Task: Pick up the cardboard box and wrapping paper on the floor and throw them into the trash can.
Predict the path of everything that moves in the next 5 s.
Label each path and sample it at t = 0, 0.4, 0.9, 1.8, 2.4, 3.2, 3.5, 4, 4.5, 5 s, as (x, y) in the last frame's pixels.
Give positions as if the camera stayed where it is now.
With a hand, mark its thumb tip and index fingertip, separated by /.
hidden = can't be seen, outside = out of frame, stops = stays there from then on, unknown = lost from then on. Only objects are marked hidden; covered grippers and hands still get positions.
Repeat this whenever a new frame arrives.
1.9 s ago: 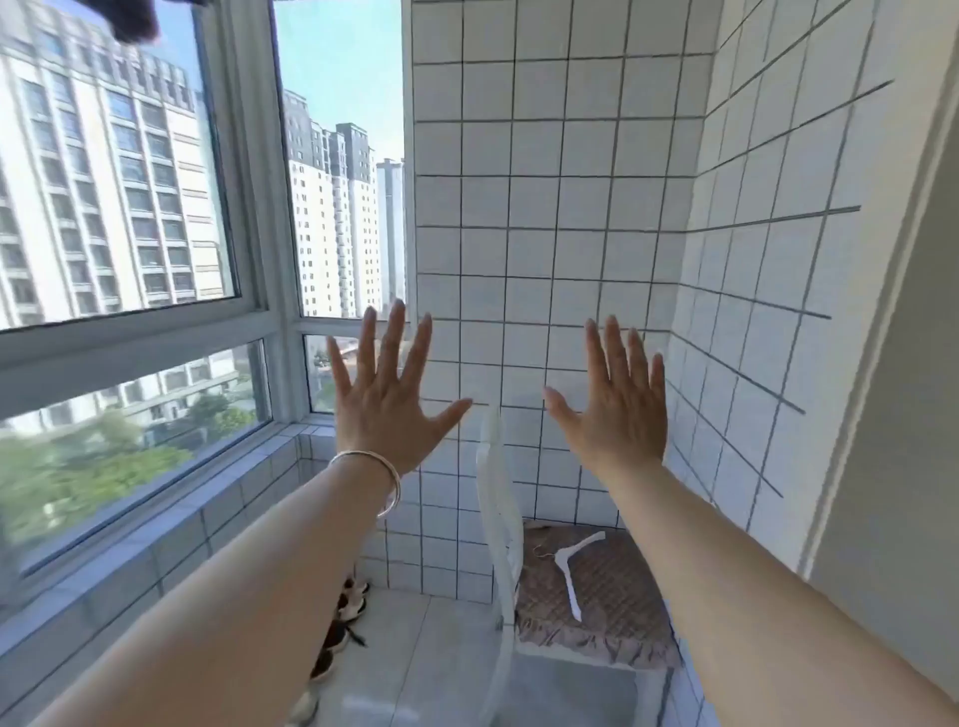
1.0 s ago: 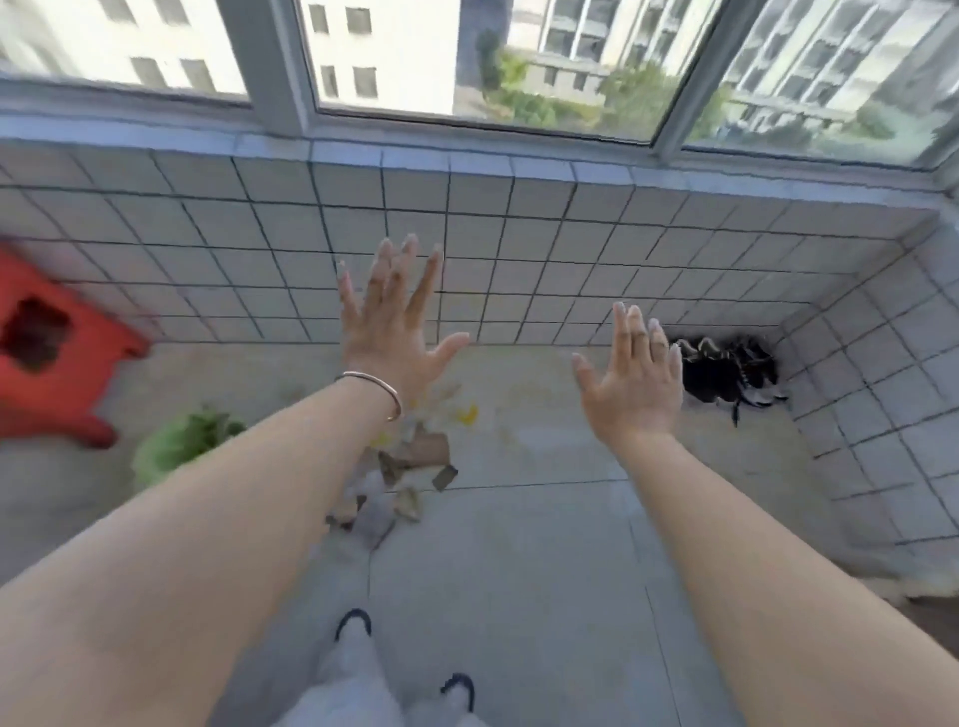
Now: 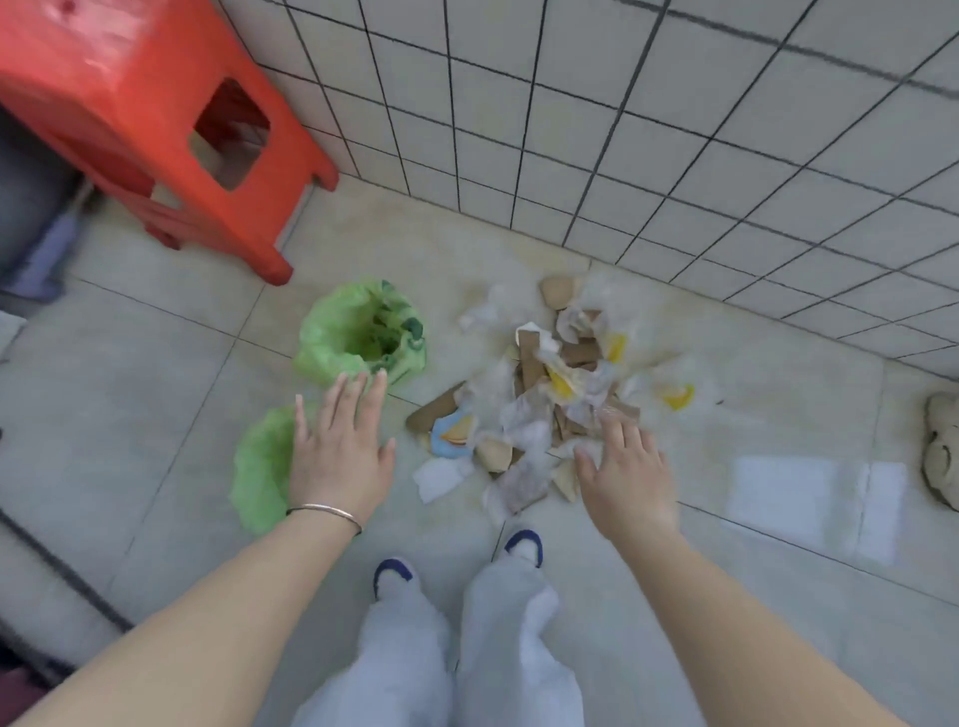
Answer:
blue printed carton piece with cardboard strip: (448, 429) (448, 429) (448, 429) (458, 429) (455, 435) (449, 430) (452, 427) (381, 426) (267, 472) (283, 460)
crumpled tan wrapping paper: (493, 453) (493, 453) (493, 453) (493, 453) (495, 463) (546, 470) (567, 473) stops
left hand: (384, 446)/(374, 376) (428, 446)/(419, 395) (441, 405)/(430, 374) (456, 434)/(447, 420) (451, 435)/(439, 425) (448, 431)/(440, 433) (455, 428)/(443, 431) (389, 426)/(381, 432) (286, 476)/(258, 466) (296, 463)/(299, 461)
right hand: (579, 441)/(603, 406) (510, 433)/(521, 404) (471, 391)/(471, 369) (504, 411)/(497, 395) (474, 450)/(476, 433) (495, 425)/(492, 418) (498, 421)/(490, 418) (417, 400)/(409, 401) (283, 462)/(285, 452) (299, 456)/(300, 453)

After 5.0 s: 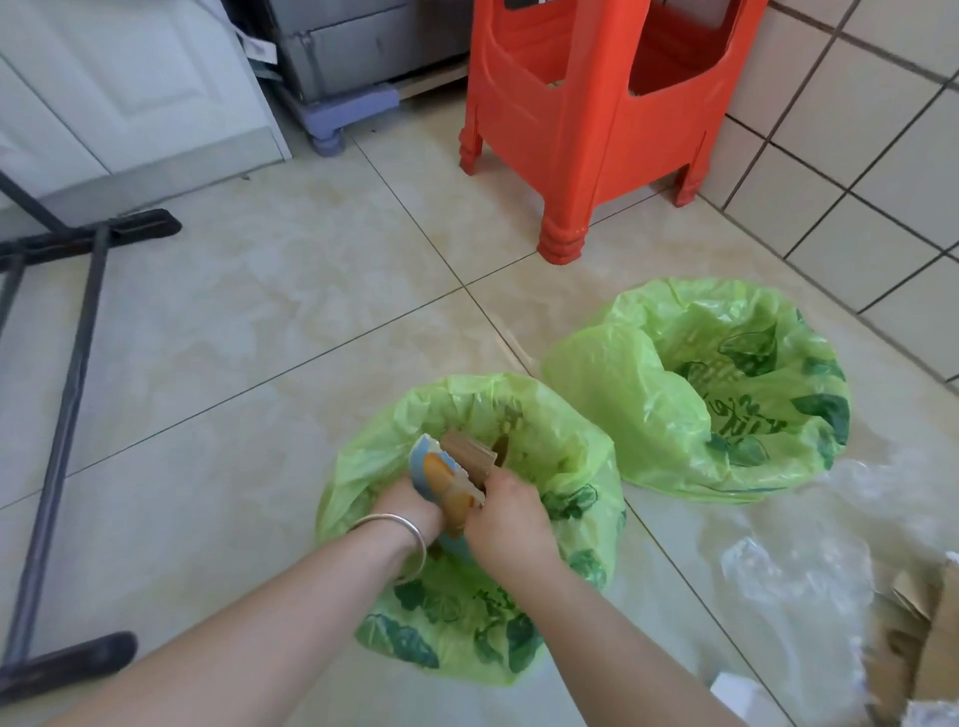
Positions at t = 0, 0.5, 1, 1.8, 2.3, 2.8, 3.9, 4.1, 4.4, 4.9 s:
left hand: (451, 499)/(457, 500) (440, 508)/(437, 508) (518, 489)/(521, 476) outside/(711, 652) (731, 716)/(710, 689) (748, 719)/(725, 704) outside outside (806, 704)/(792, 650) (769, 694)/(749, 678)
right hand: (473, 494)/(472, 488) (476, 494)/(495, 475) (536, 474)/(533, 469) outside outside/(843, 722) outside outside outside outside outside

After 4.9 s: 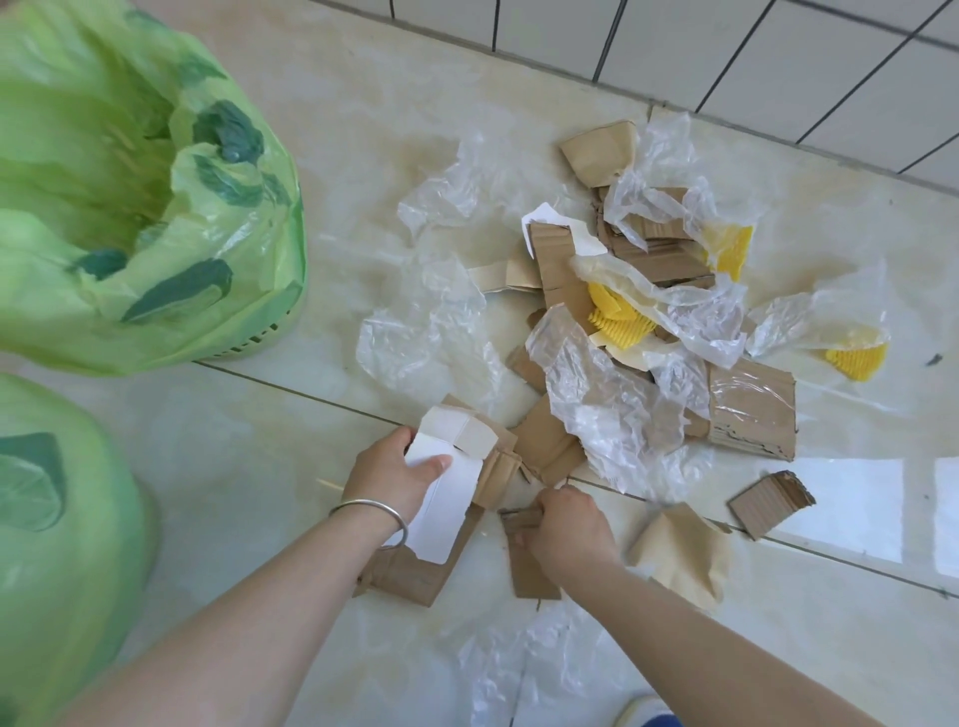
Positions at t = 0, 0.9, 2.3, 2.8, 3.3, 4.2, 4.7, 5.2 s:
white card with brown cardboard scraps: (444, 495) outside outside outside stops
long cardboard strip with white paper: (556, 262) (556, 262) (556, 262) (556, 262) (556, 262) (556, 262) (559, 245) (599, 237)
left hand: (442, 450)/(431, 448) outside unknown
right hand: (527, 522)/(531, 516) outside outside/(36, 502) outside (215, 304)/(255, 328) (631, 309)/(625, 279) (567, 295)/(565, 249) (584, 296)/(584, 244)

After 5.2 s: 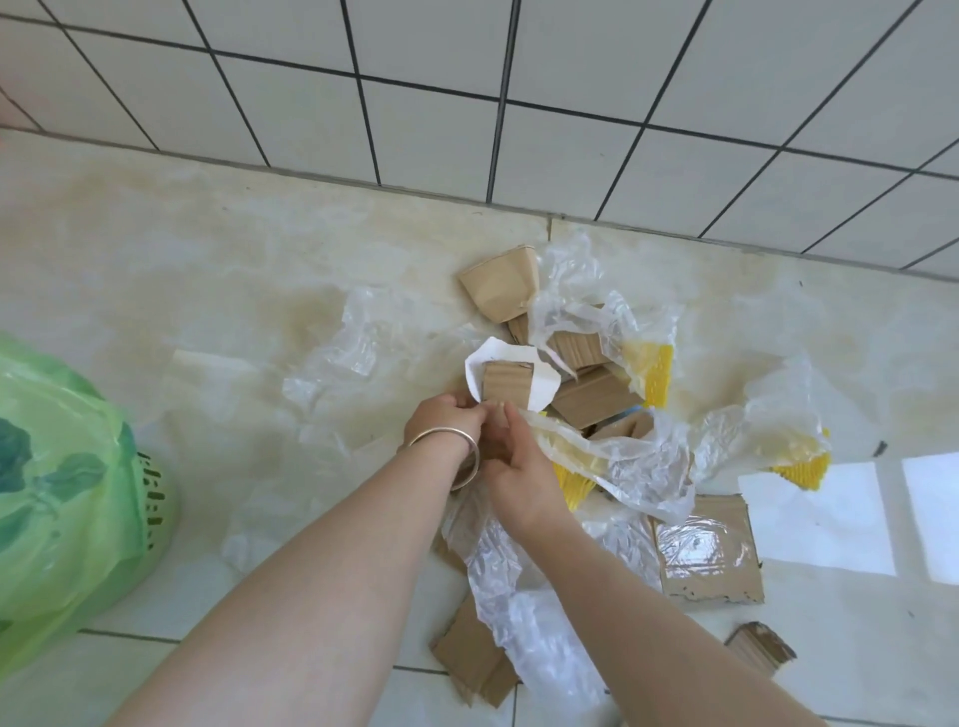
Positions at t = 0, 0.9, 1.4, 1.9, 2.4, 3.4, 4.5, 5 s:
long cardboard strip with white paper: (506, 390) (453, 424) (549, 425) (555, 442) (546, 427) outside hidden hidden
folded tan paper piece: (453, 408) (453, 408) (453, 408) (459, 412) (446, 373) (23, 278) outside outside
left hand: (501, 400)/(489, 416) (432, 423)/(441, 412) (442, 410)/(402, 394) (444, 431)/(419, 417) (423, 398)/(414, 402) outside unknown
right hand: (498, 467)/(492, 400) (477, 409)/(503, 406) (549, 409)/(554, 413) (554, 423)/(559, 428) (550, 413)/(554, 413) outside unknown

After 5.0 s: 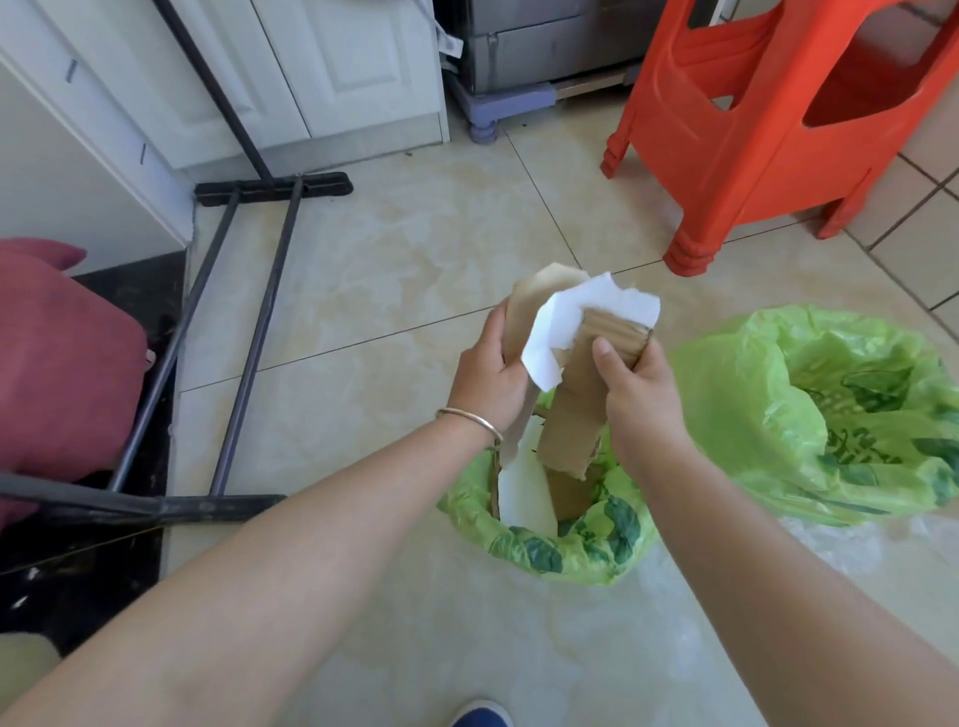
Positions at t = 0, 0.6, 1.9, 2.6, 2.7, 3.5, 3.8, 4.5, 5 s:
long cardboard strip with white paper: (589, 367) (565, 456) (577, 488) stops
left hand: (548, 347)/(528, 296) (521, 444)/(519, 437) outside outside outside outside outside outside outside
right hand: (601, 338)/(605, 320) (573, 443)/(568, 434) outside outside outside outside outside outside outside

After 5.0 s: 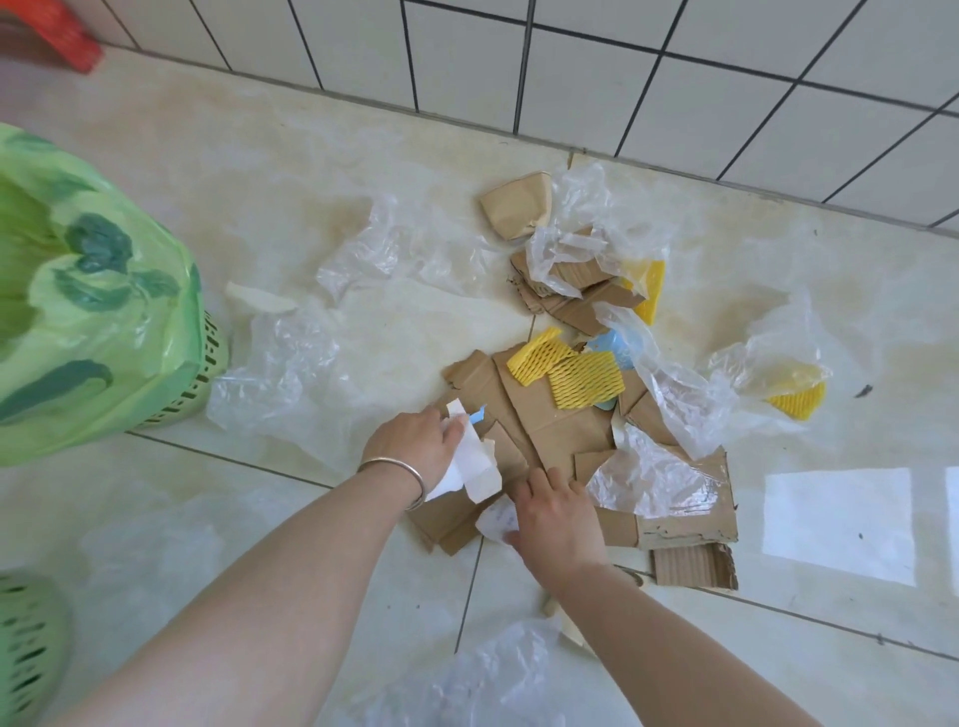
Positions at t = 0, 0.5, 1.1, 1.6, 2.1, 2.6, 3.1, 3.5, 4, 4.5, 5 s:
torn white carton scrap with cardboard: (466, 457) (473, 493) (496, 473) (485, 473) (477, 437) (325, 355) outside outside outside outside hidden
crumpled white receipt: (499, 520) (545, 506) (613, 527) (583, 590) (584, 529) (397, 350) outside outside outside outside hidden
crumpled tan wrapping paper: (569, 622) (569, 622) (569, 622) (569, 622) (591, 592) (356, 405) outside outside outside outside hidden
left hand: (456, 417)/(434, 434) (477, 477)/(466, 454) (503, 471)/(491, 433) (488, 469)/(468, 448) (481, 435)/(454, 419) (311, 377)/(336, 371) outside outside outside outside outside
right hand: (512, 598)/(531, 547) (552, 497)/(567, 505) (613, 521)/(632, 533) (601, 591)/(586, 559) (596, 539)/(594, 506) (377, 363)/(385, 337) outside outside outside outside outside

